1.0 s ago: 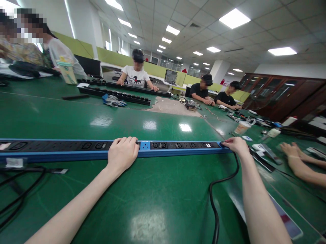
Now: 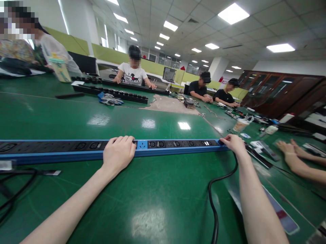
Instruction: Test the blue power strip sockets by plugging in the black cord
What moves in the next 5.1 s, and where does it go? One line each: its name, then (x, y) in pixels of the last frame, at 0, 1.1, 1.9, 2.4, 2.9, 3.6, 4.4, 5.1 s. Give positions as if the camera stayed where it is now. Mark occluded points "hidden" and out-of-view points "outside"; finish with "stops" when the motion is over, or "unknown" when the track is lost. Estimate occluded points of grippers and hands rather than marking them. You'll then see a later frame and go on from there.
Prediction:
black power cord with plug: (215, 180) (215, 181) (206, 179) (199, 178) (200, 169) (216, 168) (214, 167) (217, 168)

